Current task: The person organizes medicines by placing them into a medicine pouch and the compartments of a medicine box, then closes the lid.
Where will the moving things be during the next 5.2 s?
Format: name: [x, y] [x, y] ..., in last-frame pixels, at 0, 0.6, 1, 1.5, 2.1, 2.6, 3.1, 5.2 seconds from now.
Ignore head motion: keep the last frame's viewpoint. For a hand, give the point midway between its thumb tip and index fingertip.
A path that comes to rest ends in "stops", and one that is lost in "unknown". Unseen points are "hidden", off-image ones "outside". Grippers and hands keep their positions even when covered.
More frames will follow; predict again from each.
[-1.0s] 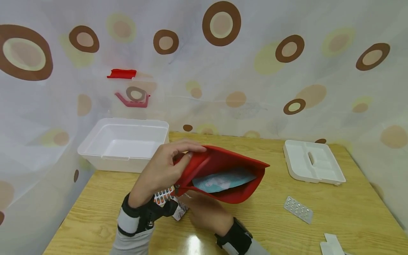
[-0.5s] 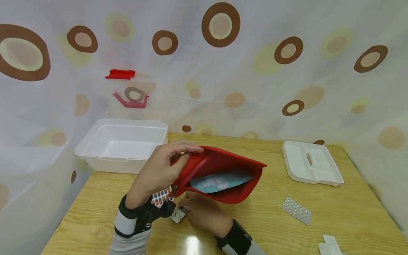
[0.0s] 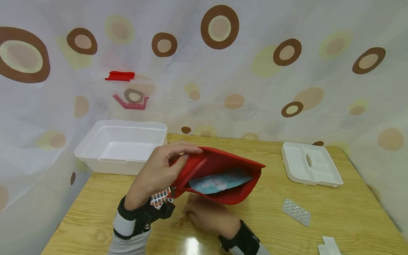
blister pack of orange capsules: [182, 219] [186, 242] [191, 237] [213, 205] [213, 185] [210, 180] [215, 176] [217, 178]
right hand: [191, 212] [196, 232] [200, 231] [223, 201] [224, 184] [222, 184] [202, 229] [177, 203]

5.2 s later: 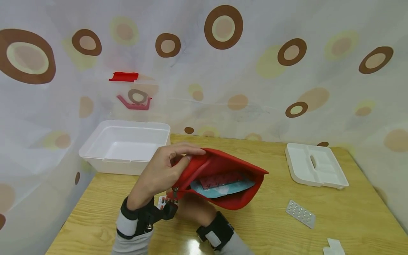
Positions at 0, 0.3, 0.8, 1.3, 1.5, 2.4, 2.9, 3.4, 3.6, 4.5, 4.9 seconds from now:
red zipper pouch: [221, 178] [221, 178] [220, 178] [218, 177] [218, 177] [214, 177] [214, 177] [216, 172] [217, 170] [218, 172] [219, 174]
blister pack of red capsules: [165, 202] [167, 201] [173, 225] [191, 245] [192, 246] [219, 184] [212, 188] [208, 185] hidden hidden hidden
left hand: [203, 154] [203, 154] [203, 154] [202, 154] [202, 154] [207, 156] [209, 157] [213, 157] [216, 158] [218, 160] [220, 167]
right hand: [180, 203] [177, 206] [183, 222] [195, 239] [197, 238] [233, 184] [225, 184] [215, 190] [207, 196] [208, 196] [212, 199]

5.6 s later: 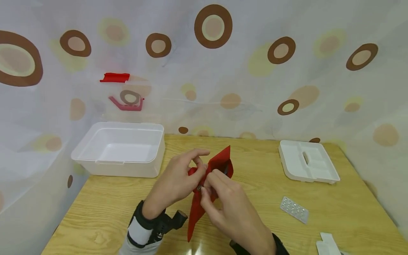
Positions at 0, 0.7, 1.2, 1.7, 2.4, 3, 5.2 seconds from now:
red zipper pouch: [207, 181] [207, 175] [201, 186] [204, 189] [201, 177] [182, 172] [133, 149]
left hand: [212, 158] [213, 164] [215, 164] [208, 166] [191, 167] [166, 157] [122, 143]
right hand: [209, 191] [211, 194] [218, 184] [228, 172] [250, 159] [228, 161] [167, 151]

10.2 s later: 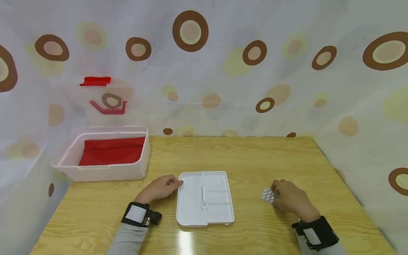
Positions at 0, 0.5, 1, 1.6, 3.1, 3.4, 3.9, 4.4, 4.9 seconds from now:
silver blister pack of round tablets: [270, 196] [261, 188] [219, 177] [212, 181] stops
white wrapped adhesive bandage: [303, 240] [303, 240] [303, 240] [303, 240] [303, 239] [305, 239] [307, 232] [300, 222] [243, 200]
right hand: [273, 194] [263, 186] [224, 171] [216, 173] [303, 223] [303, 226] [304, 229] [295, 221] [245, 199]

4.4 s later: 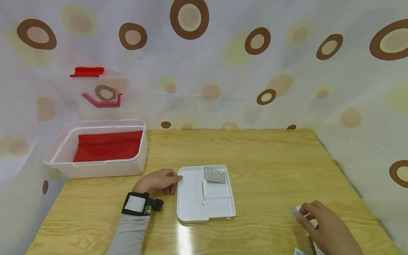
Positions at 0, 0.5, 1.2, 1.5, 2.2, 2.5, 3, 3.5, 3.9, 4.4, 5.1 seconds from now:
white wrapped adhesive bandage: [302, 216] [245, 196] [216, 184] [212, 188] [216, 189] stops
white wrapped adhesive bandage: [308, 221] [308, 221] [308, 221] [308, 221] [308, 221] [308, 221] [306, 219] [302, 215] [302, 214] [289, 205] [231, 184]
right hand: [297, 215] [247, 194] [223, 186] [220, 191] [227, 186] [251, 188] [302, 206] [299, 210] [299, 209] [287, 206] [237, 185]

